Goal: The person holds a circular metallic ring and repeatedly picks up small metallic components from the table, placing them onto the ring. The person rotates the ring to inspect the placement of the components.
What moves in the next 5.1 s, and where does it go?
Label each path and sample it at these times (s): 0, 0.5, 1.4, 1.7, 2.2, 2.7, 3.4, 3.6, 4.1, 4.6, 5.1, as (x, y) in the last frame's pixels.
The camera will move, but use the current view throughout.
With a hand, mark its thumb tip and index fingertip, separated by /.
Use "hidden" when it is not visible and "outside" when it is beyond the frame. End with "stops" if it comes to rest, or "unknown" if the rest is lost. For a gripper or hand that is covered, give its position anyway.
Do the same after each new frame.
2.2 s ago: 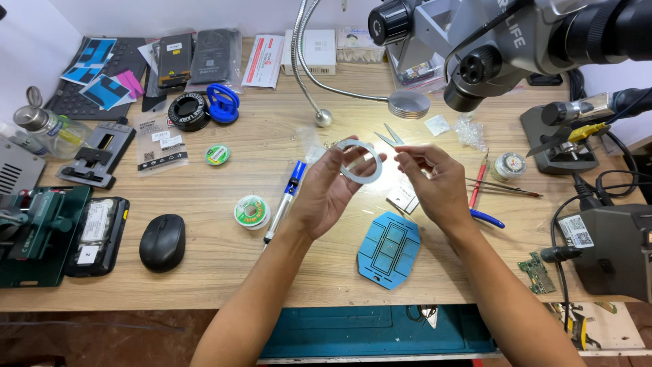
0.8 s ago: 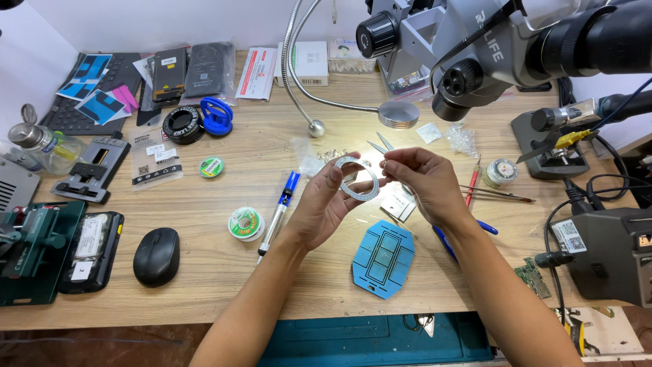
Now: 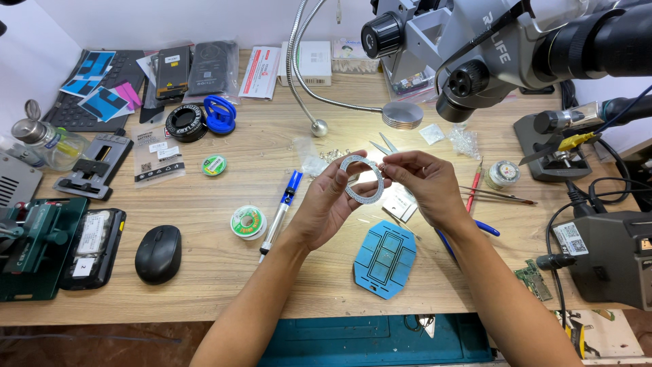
silver ring-shaped circuit board: (362, 179) (365, 181) (365, 182) (364, 181) (363, 180) (366, 184) (351, 209) stops
tiny metallic component: (380, 167) (379, 167) (378, 169) (379, 169) (376, 169) (381, 169) (364, 194) (366, 195) (368, 196) (369, 201) (368, 194)
left hand: (343, 168)/(366, 151) (348, 173)/(367, 153) (346, 171)/(366, 155) (346, 173)/(366, 156) (347, 172)/(365, 155) (351, 180)/(368, 157) (339, 205)/(352, 180) (338, 207)/(355, 181) (339, 210)/(357, 183) (347, 212)/(359, 185) (339, 210)/(355, 179)
right hand: (382, 167)/(384, 158) (382, 170)/(382, 161) (384, 171)/(382, 163) (385, 170)/(382, 162) (387, 171)/(381, 165) (382, 173)/(384, 163) (368, 195)/(368, 189) (368, 197)/(371, 186) (371, 197)/(373, 191) (371, 203)/(373, 197) (371, 196)/(371, 191)

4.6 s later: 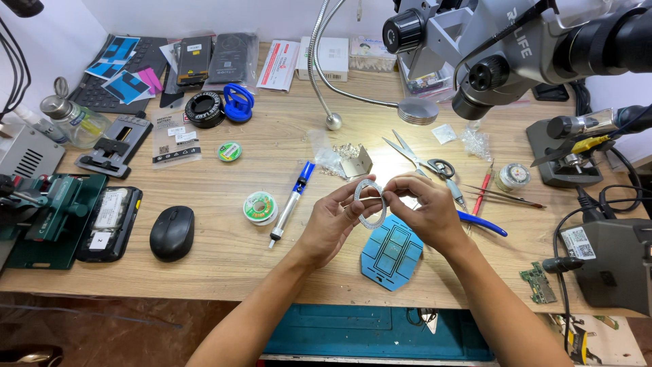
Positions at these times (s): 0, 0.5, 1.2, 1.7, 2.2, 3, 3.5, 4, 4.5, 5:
silver ring-shaped circuit board: (370, 204) (368, 199) (369, 202) (369, 202) (370, 204) (370, 205) (364, 198) (370, 199) (370, 204) (370, 225)
tiny metallic component: (382, 193) (381, 186) (383, 190) (381, 190) (383, 191) (381, 191) (394, 181) (394, 180) (385, 191) (391, 184)
left hand: (360, 201)/(372, 177) (354, 197)/(369, 171) (349, 194)/(369, 171) (359, 201)/(371, 174) (363, 201)/(372, 175) (364, 204)/(369, 177) (346, 187)/(365, 172) (355, 187)/(369, 173) (375, 213)/(354, 171) (382, 255)/(375, 192)
right hand: (383, 194)/(386, 188) (384, 188)/(384, 183) (384, 193)/(385, 185) (383, 192)/(383, 185) (386, 192)/(386, 187) (383, 192)/(384, 189) (397, 179)/(394, 179) (397, 180)/(397, 175) (387, 191)/(384, 191) (395, 186)/(392, 184)

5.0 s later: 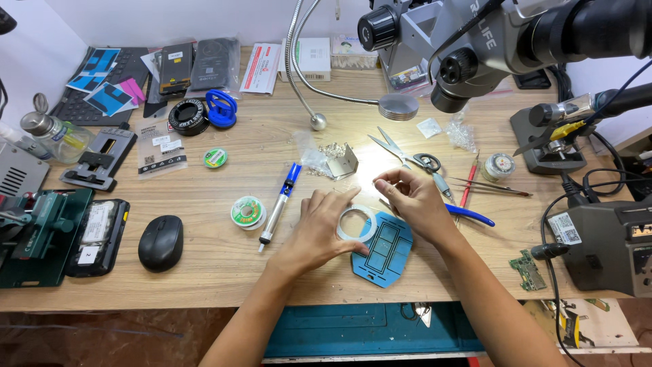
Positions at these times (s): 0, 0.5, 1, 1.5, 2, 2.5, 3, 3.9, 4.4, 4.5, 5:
silver ring-shaped circuit board: (357, 223) (354, 225) (354, 225) (354, 225) (354, 225) (354, 225) (354, 225) (354, 225) (354, 225) (353, 225) (373, 202)
blue-handled flush cutters: (451, 217) (451, 217) (442, 217) (438, 193) (395, 201) (395, 202) (393, 201) (409, 184) (415, 197) stops
tiny metallic component: (375, 180) (372, 180) (360, 161) (362, 166) (373, 181) (373, 183) (372, 182) (371, 181) hidden hidden hidden
left hand: (370, 252)/(359, 190) (372, 186)/(372, 178) (354, 165)/(359, 160) (355, 173)/(360, 163) (367, 184)/(368, 174) (367, 185)/(368, 175) (367, 185)/(367, 175) (367, 183)/(369, 176) (348, 170)/(349, 162) (346, 170)/(348, 163) (352, 172)/(344, 148)
right hand: (379, 182)/(376, 181) (377, 181)/(368, 184) (434, 231)/(446, 203) (443, 213)/(440, 179) (391, 197)/(381, 187) (390, 194)/(382, 186) (388, 196)/(378, 188) (394, 190)/(404, 166) (368, 210)/(369, 201) (362, 217)/(365, 209) (378, 192)/(384, 189)

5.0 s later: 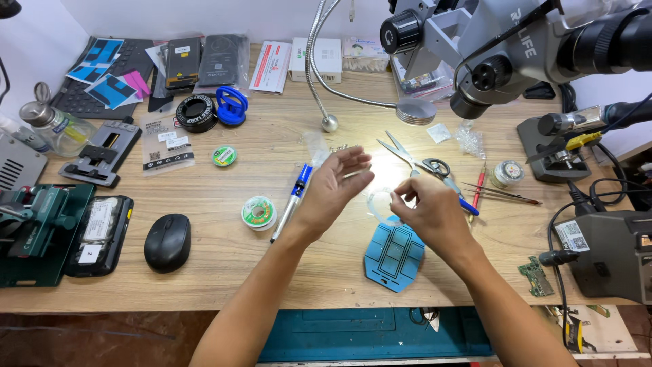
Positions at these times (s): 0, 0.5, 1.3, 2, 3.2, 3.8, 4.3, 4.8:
silver ring-shaped circuit board: (387, 206) (383, 179) (382, 182) stops
left hand: (373, 175)/(361, 151) (384, 197)/(381, 155) (377, 197)/(383, 153) (379, 200)/(384, 155) (380, 195)/(379, 162) stops
right hand: (391, 196)/(397, 193) (407, 165)/(412, 162) (401, 174)/(404, 161) (403, 170)/(406, 163) (398, 171)/(398, 170) (396, 173)/(394, 173) (406, 169)/(408, 169) (396, 176)/(399, 170)

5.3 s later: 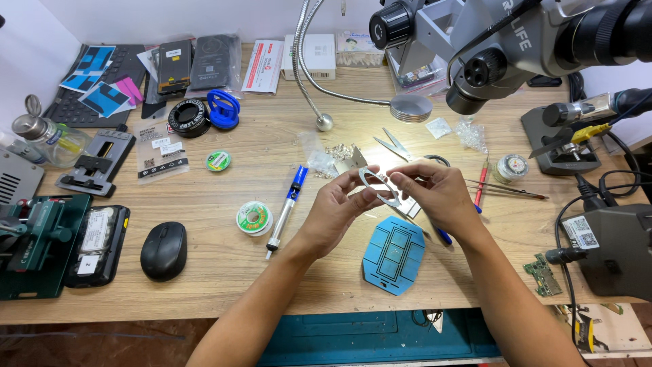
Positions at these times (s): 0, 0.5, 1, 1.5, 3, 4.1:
left hand: (375, 190)/(378, 168) (385, 203)/(381, 171) (380, 198)/(384, 169) (362, 183)/(381, 167) (368, 191)/(377, 168) (368, 202)/(378, 161)

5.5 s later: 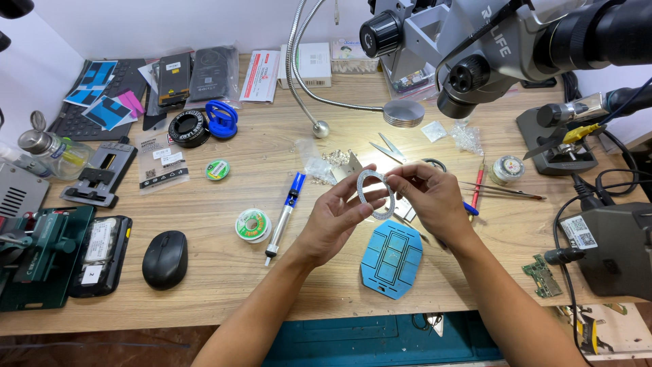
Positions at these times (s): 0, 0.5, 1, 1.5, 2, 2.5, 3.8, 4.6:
left hand: (371, 207)/(373, 168) (377, 214)/(376, 171) (366, 201)/(368, 168) (362, 196)/(364, 164) (361, 197)/(364, 165) (362, 201)/(367, 166) (370, 211)/(370, 169) (370, 212)/(371, 168)
right hand: (386, 179)/(388, 174) (388, 179)/(388, 177) (392, 177)/(396, 166) (393, 173)/(394, 165) (396, 172)/(395, 164) (398, 171)/(396, 165) (383, 181)/(385, 172) (387, 179)/(390, 174)

